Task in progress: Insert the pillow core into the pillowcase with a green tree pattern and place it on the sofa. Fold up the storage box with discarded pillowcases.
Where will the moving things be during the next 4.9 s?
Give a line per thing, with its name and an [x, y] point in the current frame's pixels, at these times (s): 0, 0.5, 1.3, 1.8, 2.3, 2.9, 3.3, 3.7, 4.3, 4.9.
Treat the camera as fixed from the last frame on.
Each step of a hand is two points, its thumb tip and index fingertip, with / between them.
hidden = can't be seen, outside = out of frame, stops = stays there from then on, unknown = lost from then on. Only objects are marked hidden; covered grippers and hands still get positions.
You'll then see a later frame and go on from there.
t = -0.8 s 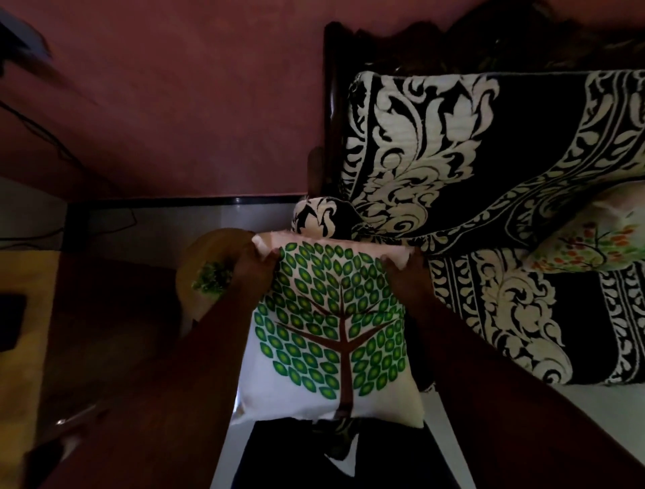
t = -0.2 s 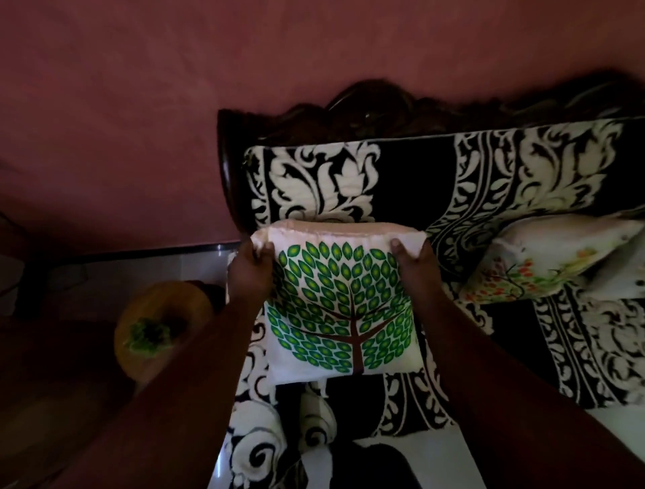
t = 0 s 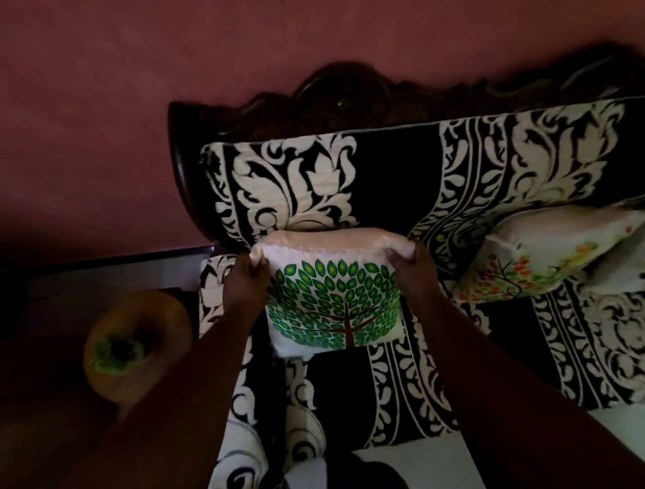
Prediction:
white pillow with green tree pattern: [333, 290] [331, 278] [338, 263] [338, 263] [338, 263] hidden hidden hidden hidden hidden
left hand: [265, 261]/[259, 269] [284, 259]/[267, 258] [364, 482]/[333, 367] unknown
right hand: [388, 252]/[401, 246] [386, 252]/[399, 240] [512, 413]/[521, 368] unknown

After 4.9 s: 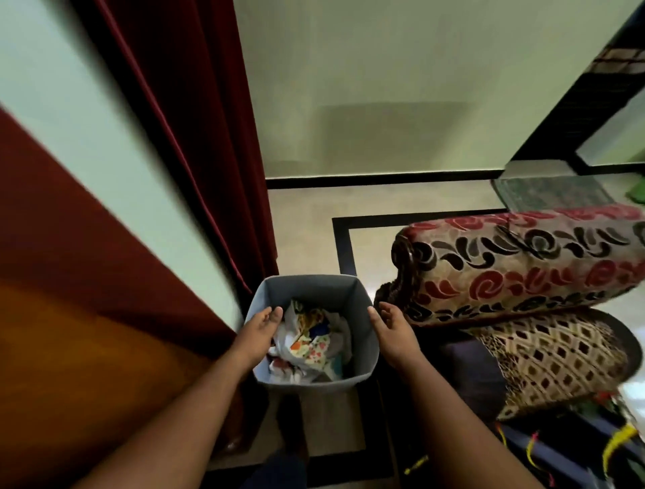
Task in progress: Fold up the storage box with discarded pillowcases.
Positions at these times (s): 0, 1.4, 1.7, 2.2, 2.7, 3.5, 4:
grey fabric storage box with lid: [312, 331] [314, 280] [315, 290] [316, 322] [318, 318] [314, 249] [315, 247]
left hand: [282, 310]/[278, 309] [267, 246]/[268, 244] [257, 239]/[264, 241] [278, 372]/[263, 348] [287, 336]/[273, 340] [285, 266]/[272, 263] [293, 256]/[271, 259]
right hand: [366, 309]/[378, 305] [355, 243]/[356, 244] [391, 233]/[373, 236] [360, 361]/[374, 335] [345, 334]/[369, 340] [346, 260]/[358, 263] [344, 248]/[362, 244]

